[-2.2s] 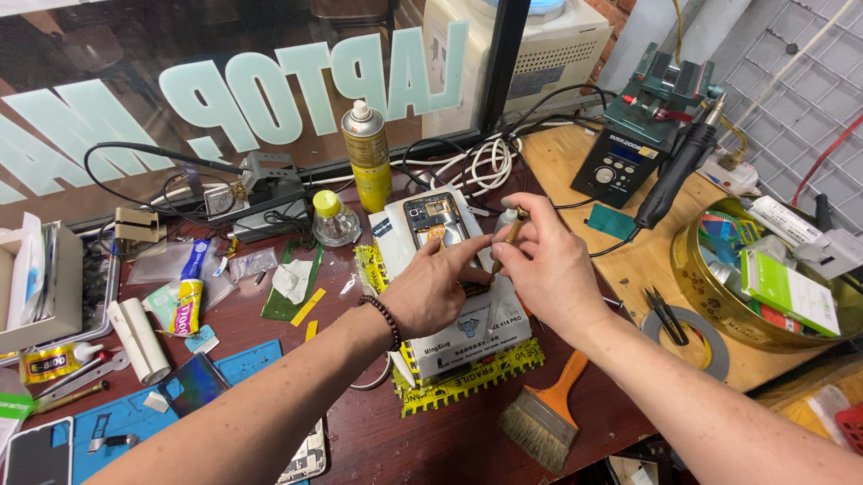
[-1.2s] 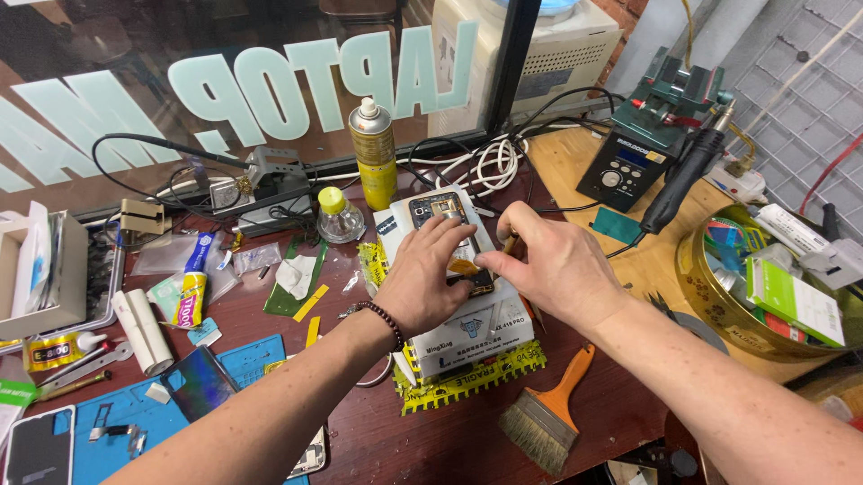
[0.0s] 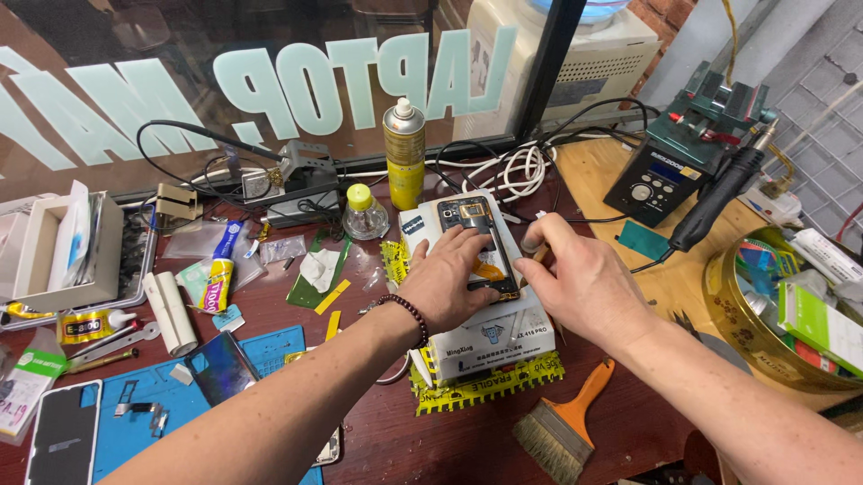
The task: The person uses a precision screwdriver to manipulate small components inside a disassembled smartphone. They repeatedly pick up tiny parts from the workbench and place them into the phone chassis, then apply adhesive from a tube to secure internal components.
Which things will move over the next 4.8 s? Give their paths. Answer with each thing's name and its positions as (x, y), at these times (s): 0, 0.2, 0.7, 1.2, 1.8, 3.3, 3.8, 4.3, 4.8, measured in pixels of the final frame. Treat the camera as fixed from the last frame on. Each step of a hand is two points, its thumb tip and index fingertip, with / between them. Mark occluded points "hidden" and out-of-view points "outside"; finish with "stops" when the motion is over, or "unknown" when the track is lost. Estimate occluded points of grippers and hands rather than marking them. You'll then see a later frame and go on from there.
gold precision screwdriver: (538, 256) (535, 251) (538, 250) (536, 251) (509, 243) (435, 266) (448, 254) (468, 164) (514, 187)
left hand: (495, 301)/(487, 237) (494, 301)/(486, 237) (493, 303)/(485, 238) (493, 302)/(483, 238) (286, 245)/(290, 246) (276, 345)/(276, 340) (284, 299)/(283, 300) (373, 248)/(385, 233) (442, 252)/(450, 239)
right hand: (520, 264)/(535, 244) (520, 260)/(529, 239) (520, 258)/(537, 230) (519, 262)/(532, 237) (500, 242)/(520, 188) (420, 258)/(435, 213) (438, 238)/(439, 223) (459, 183)/(483, 97) (505, 199)/(528, 118)

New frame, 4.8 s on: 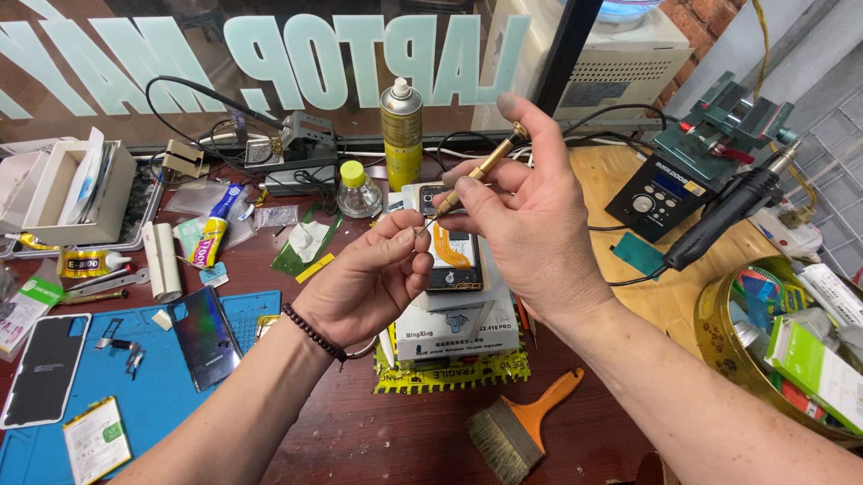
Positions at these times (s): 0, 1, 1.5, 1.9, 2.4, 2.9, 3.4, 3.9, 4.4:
gold precision screwdriver: (477, 172) (437, 222) (402, 222) (398, 222) (403, 224) (409, 227) (421, 220) (469, 174) (476, 167)
left hand: (405, 232)/(418, 221) (247, 305)/(243, 301) (274, 303)/(259, 306) (264, 305)/(254, 306) (267, 311)/(264, 308) (268, 307)/(265, 305) (254, 295)/(250, 300) (350, 223)/(356, 214) (404, 224)/(415, 211)
right hand: (463, 183)/(500, 103) (424, 226)/(442, 171) (387, 227)/(407, 174) (383, 225)/(403, 175) (387, 227)/(408, 178) (395, 229)/(416, 179) (409, 220)/(431, 172) (454, 172)/(489, 121) (459, 170)/(497, 105)

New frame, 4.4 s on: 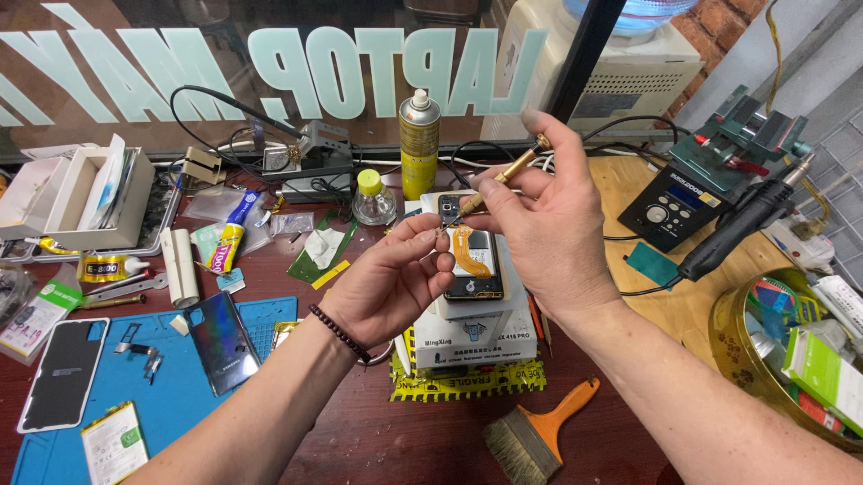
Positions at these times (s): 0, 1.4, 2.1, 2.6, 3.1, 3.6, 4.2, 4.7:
gold precision screwdriver: (502, 178) (493, 198) (518, 229) (500, 252) (479, 257) stops
left hand: (427, 233)/(437, 220) (438, 244)/(441, 234) (463, 248)/(467, 234) (442, 285)/(430, 265) (454, 293)/(425, 257) (457, 295)/(420, 241) (458, 294)/(421, 242) (430, 277)/(407, 255)
right hand: (485, 181)/(523, 118) (480, 205)/(496, 160) (512, 222)/(526, 197) (489, 259)/(499, 213) (471, 266)/(459, 224) (472, 265)/(462, 225) (476, 264)/(468, 227) (467, 276)/(464, 221)

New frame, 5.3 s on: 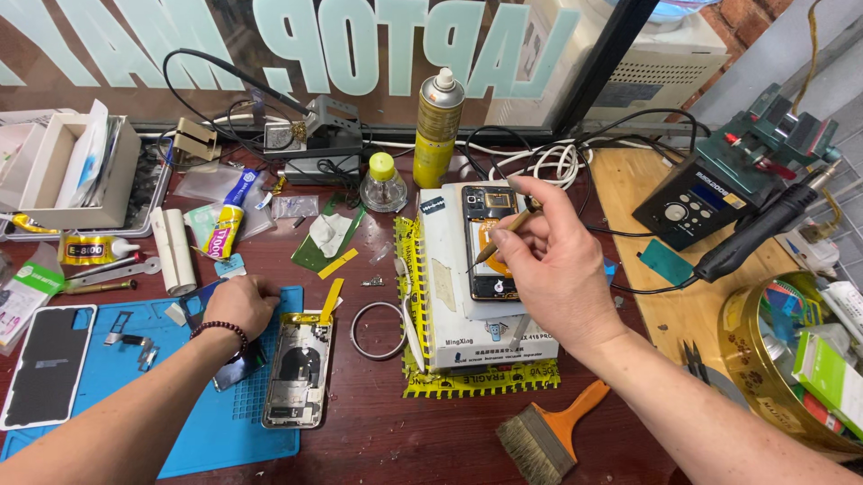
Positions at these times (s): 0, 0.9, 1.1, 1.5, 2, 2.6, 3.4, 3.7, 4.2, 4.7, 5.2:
gold precision screwdriver: (503, 234) (558, 201) (547, 196) (533, 195) (527, 201) (540, 196) (548, 203) (548, 207) (550, 209) (566, 240) (565, 237)
left hand: (277, 299)/(277, 293) (376, 242)/(366, 232) (413, 244)/(411, 234) (440, 244)/(455, 232) (443, 244)/(456, 231) (478, 240)/(485, 228) (481, 236)/(485, 228) (476, 239)/(487, 231) (478, 241)/(486, 235) (445, 265)/(438, 265) (452, 286)/(445, 276)
right hand: (497, 236)/(514, 185) (553, 198)/(578, 153) (543, 194)/(566, 146) (528, 191)/(549, 140) (523, 199)/(543, 149) (537, 194)/(550, 144) (549, 198)/(562, 152) (549, 203)/(559, 158) (550, 206)/(562, 162) (555, 246)/(568, 198) (557, 238)/(572, 192)

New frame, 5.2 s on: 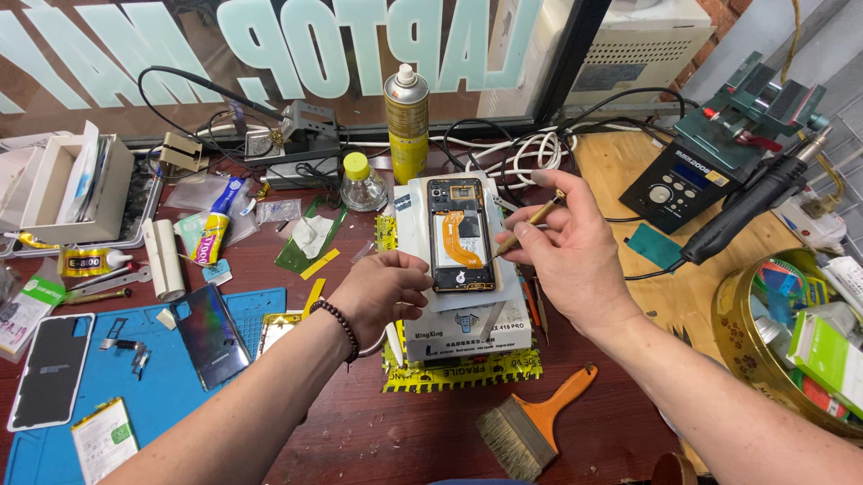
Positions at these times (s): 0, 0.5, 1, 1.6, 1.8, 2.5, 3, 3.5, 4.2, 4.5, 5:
gold precision screwdriver: (529, 225) (502, 226) (509, 221) (523, 193) (529, 182) (534, 154) (523, 152) (511, 150) (501, 160) (484, 176) (498, 240)
left hand: (428, 280)/(421, 270) (430, 288)/(423, 276) (448, 283)/(426, 277) (462, 278)/(429, 281) (458, 282)/(427, 282) (469, 252)/(456, 206) (473, 266)/(453, 215) (475, 270)/(454, 218) (453, 226)/(427, 211) (438, 229)/(427, 237) (415, 248)/(416, 246)
right hand: (520, 227)/(533, 179) (497, 224)/(510, 176) (502, 220)/(516, 173) (513, 194)/(531, 148) (522, 181)/(541, 136) (526, 153)/(545, 115) (515, 151)/(534, 112) (501, 150)/(520, 111) (495, 155)/(511, 120) (477, 172)/(494, 136) (493, 244)/(499, 197)

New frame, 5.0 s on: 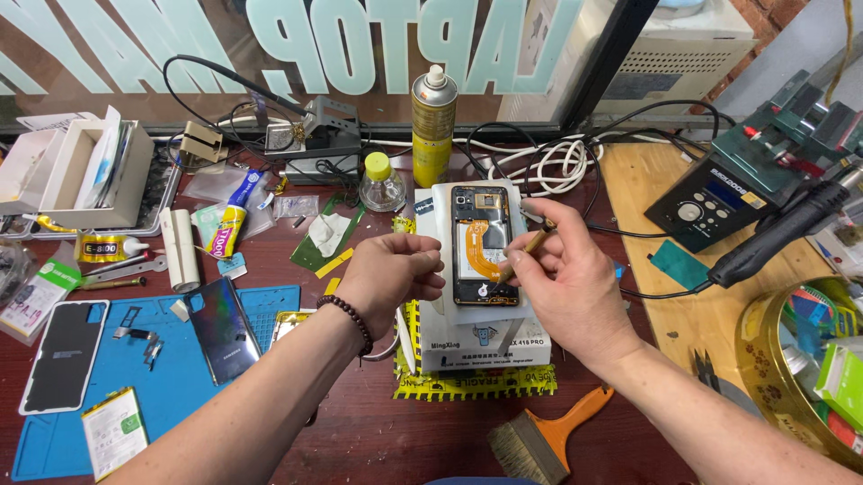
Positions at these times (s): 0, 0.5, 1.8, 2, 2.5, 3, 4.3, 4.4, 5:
gold precision screwdriver: (523, 253) (508, 259) (520, 240) (543, 221) (550, 236) (491, 242) (462, 236) stops
left hand: (435, 255)/(435, 252) (423, 280)/(424, 260) (429, 324)/(427, 303) (434, 321)/(429, 301) (427, 313)/(434, 294) (440, 312)/(444, 287) (443, 299)/(443, 273) (445, 299)/(446, 275) (447, 289)/(446, 270)
right hand: (518, 257)/(527, 209) (503, 262)/(511, 215) (512, 234)/(536, 185) (535, 219)/(559, 176) (541, 233)/(564, 190) (487, 242)/(495, 193) (446, 250)/(434, 236) (463, 239)/(432, 234) (458, 237)/(427, 233)

